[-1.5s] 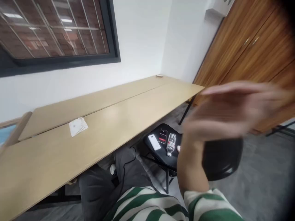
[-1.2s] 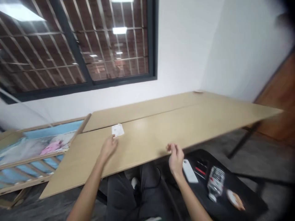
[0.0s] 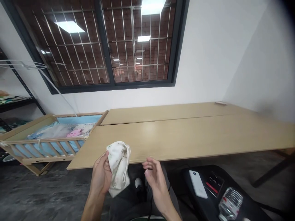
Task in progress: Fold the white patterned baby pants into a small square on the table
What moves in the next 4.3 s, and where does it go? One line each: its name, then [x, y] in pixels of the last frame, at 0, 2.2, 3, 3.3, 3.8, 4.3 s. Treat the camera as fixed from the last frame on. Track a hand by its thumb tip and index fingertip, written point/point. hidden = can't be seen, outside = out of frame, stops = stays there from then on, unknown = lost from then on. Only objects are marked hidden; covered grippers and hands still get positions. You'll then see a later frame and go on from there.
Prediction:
white patterned baby pants: [119, 167] [142, 131] [139, 131] [138, 131] [129, 138] [126, 141]
left hand: [111, 151]/[114, 149] [130, 122]/[128, 122] [162, 154]/[162, 154] [160, 154]/[161, 153] [132, 147]/[132, 151] [117, 151]/[119, 156]
right hand: [145, 170]/[146, 160] [150, 122]/[150, 124] [148, 123]/[148, 124] [148, 122]/[148, 124] [135, 119]/[136, 118] [127, 124]/[127, 123]

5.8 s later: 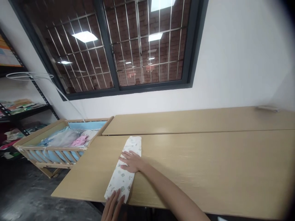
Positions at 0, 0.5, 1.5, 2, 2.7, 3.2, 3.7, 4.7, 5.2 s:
white patterned baby pants: [124, 171] [132, 166] [123, 185] [127, 171] [134, 160] [129, 168] [129, 171] [131, 179] [130, 177]
right hand: [120, 167]/[119, 158] [131, 145]/[129, 139] outside/[126, 217] [134, 159]/[135, 152] [141, 145]/[142, 142] [111, 189]/[108, 176] [124, 168]/[123, 158] [136, 220]/[136, 195] [140, 177]/[139, 172]

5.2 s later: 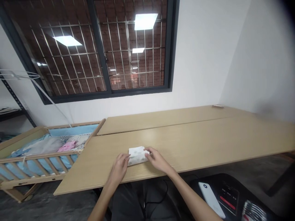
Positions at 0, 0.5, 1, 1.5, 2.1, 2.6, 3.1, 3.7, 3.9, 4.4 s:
left hand: [128, 158]/[131, 156] [130, 147]/[131, 146] [139, 158]/[133, 149] [137, 160]/[135, 151] [128, 154]/[126, 149] [139, 165]/[135, 157] [143, 169]/[138, 160] [141, 169]/[138, 158] [141, 169]/[138, 159] [130, 155]/[127, 158]
right hand: [146, 153]/[144, 151] [144, 146]/[143, 141] [140, 155]/[137, 147] [145, 159]/[141, 147] [138, 142]/[139, 135] [128, 154]/[126, 149] [131, 154]/[127, 149] [133, 147]/[131, 142] [134, 144]/[134, 141] [137, 146]/[138, 146]

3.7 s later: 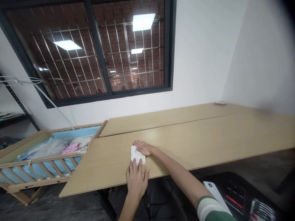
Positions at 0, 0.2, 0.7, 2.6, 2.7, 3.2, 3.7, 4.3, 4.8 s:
white patterned baby pants: [137, 155] [137, 155] [138, 154] [118, 176] [132, 162] [138, 153] [139, 146] stops
left hand: [145, 169]/[141, 158] [145, 169]/[141, 159] [133, 156]/[130, 159] unknown
right hand: [135, 148]/[134, 142] [136, 145]/[136, 141] [139, 147]/[140, 147] [140, 149]/[139, 144] [146, 134]/[144, 130] stops

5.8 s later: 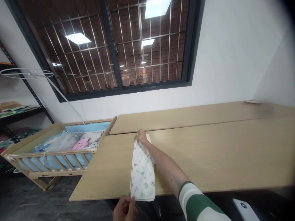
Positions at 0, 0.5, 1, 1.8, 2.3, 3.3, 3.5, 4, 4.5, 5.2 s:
white patterned baby pants: [142, 168] [144, 161] [143, 169] [150, 159] [151, 158] [153, 149] [153, 149] [152, 149] [152, 151] [151, 149]
left hand: [134, 193]/[132, 204] [145, 204]/[141, 192] [144, 207]/[144, 190] [156, 190]/[154, 177] [148, 197]/[153, 186] [147, 136]/[146, 136] [147, 138]/[146, 136] [160, 169]/[154, 159] [159, 168]/[153, 157] [152, 165]/[152, 158]
right hand: [138, 136]/[137, 133] [126, 190]/[117, 175] [137, 164]/[132, 155] [146, 139]/[142, 134] [164, 201]/[156, 184] [155, 136]/[154, 136] [154, 136]/[153, 134] [144, 163]/[137, 157] [146, 147]/[142, 140] [162, 161]/[158, 154]

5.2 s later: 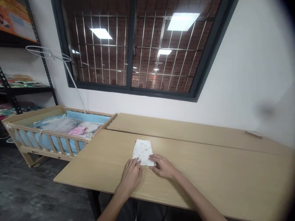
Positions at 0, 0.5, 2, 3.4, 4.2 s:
white patterned baby pants: [143, 152] [143, 153] [142, 158] [146, 162] [146, 162]
left hand: [140, 168]/[142, 161] [136, 164]/[139, 164] [148, 165]/[141, 152] [144, 166]/[139, 159] [153, 181]/[148, 167]
right hand: [151, 167]/[148, 159] [152, 166]/[149, 162] [146, 159]/[145, 151] [146, 150]/[147, 144] [144, 154]/[140, 147]

